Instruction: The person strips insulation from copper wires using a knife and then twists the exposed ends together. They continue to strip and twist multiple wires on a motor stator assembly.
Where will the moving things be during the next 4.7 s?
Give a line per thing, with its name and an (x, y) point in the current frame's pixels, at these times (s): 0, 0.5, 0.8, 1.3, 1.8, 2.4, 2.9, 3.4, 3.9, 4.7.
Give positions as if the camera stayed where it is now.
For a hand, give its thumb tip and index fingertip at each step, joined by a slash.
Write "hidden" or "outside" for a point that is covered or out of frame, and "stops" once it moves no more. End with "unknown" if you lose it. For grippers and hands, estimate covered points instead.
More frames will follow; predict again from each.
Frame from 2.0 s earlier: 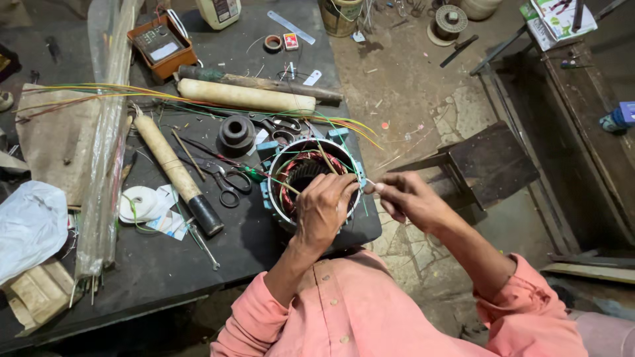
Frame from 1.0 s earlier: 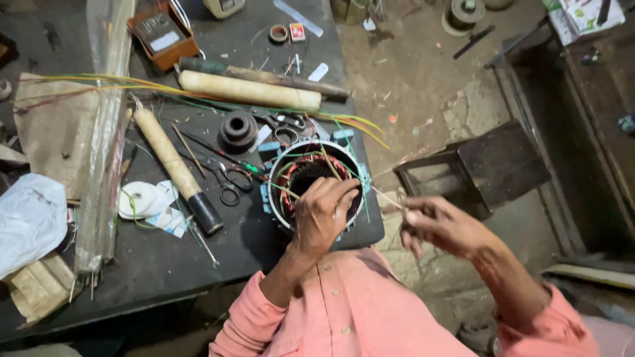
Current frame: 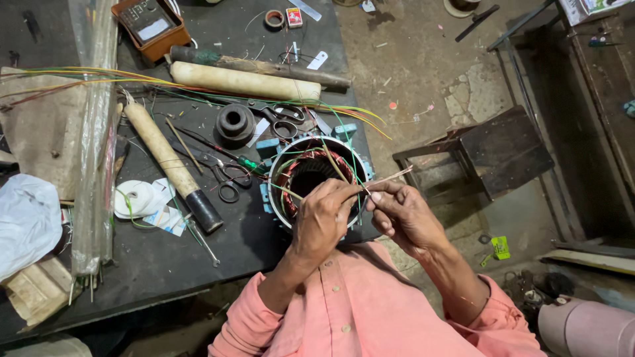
green insulated wire: (336, 116) (337, 116) (336, 117) (335, 116) (336, 115) (334, 115) (332, 115) (331, 115) (335, 114) (315, 119)
thin copper wire: (389, 178) (390, 175) (391, 176) (391, 174) (391, 173) (391, 173) (384, 203) stops
left hand: (352, 199)/(358, 187) (354, 196)/(358, 185) (356, 196)/(359, 186) (358, 187)/(355, 168) (359, 188)/(361, 172) (360, 187)/(358, 176) (361, 188)/(354, 179) (362, 189)/(355, 179) (361, 184)/(353, 170) (234, 158)/(232, 142)
right hand: (376, 196)/(369, 191) (376, 187)/(373, 193) (377, 181)/(374, 195) (371, 182)/(368, 185) (372, 182)/(370, 187) (370, 182)/(368, 188) (380, 181)/(377, 193) (378, 194)/(370, 178) (382, 194)/(371, 180) (374, 190)/(369, 180)

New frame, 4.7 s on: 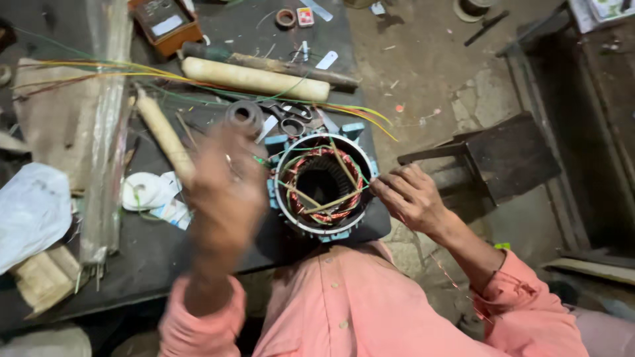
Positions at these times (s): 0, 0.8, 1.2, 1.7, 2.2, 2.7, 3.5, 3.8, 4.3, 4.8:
thin copper wire: (387, 200) (391, 199) (391, 198) (389, 187) (400, 178) (396, 177) (396, 178) (392, 178) (398, 181) (401, 176)
left hand: (242, 153)/(240, 137) (365, 186)/(364, 159) (368, 187)/(365, 160) (370, 182)/(360, 162) (371, 182)/(363, 167) (372, 180)/(363, 163) (371, 180)/(360, 168) stops
right hand: (378, 190)/(374, 179) (380, 188)/(377, 179) (386, 188)/(378, 178) (378, 188)/(382, 180) (405, 190)/(409, 180) (389, 188)/(381, 177) (399, 192)/(386, 176) (380, 183)/(385, 182) (402, 195)/(400, 179) (391, 191)/(379, 177)

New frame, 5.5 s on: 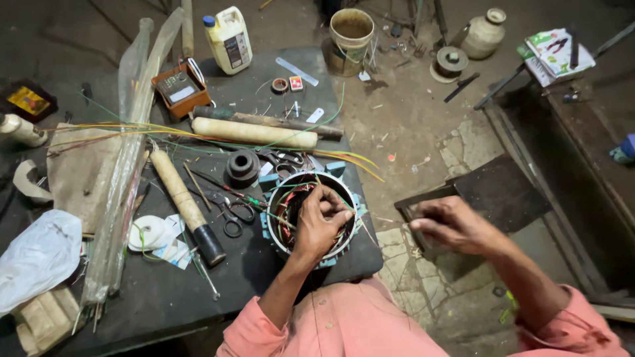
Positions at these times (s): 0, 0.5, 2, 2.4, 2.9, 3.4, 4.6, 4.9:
thin copper wire: (391, 221) (371, 215) (398, 216) (376, 217) (378, 228) (376, 221) stops
right hand: (411, 226)/(425, 233) (394, 173)/(422, 115) (439, 218)/(438, 215) (384, 221)/(368, 203) (376, 225)/(364, 217) (368, 236)/(381, 233) (372, 236)/(378, 229) (369, 228)/(369, 222)

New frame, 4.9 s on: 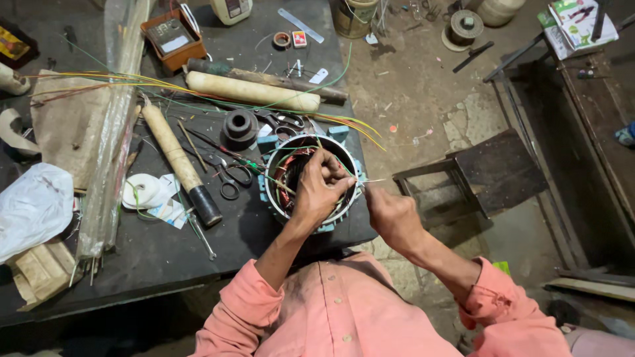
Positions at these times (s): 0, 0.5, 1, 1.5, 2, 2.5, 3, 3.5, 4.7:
thin copper wire: (371, 188) (379, 207) (376, 198) (373, 199) (374, 207) (371, 196) (374, 186) (367, 185) (383, 179)
right hand: (368, 196)/(368, 191) (399, 221)/(392, 235) (420, 219)/(431, 202) (380, 207)/(377, 206) (398, 229)/(396, 245) (400, 206)/(400, 199) (378, 193)/(376, 177) (365, 190)/(364, 180) (422, 225)/(420, 234)

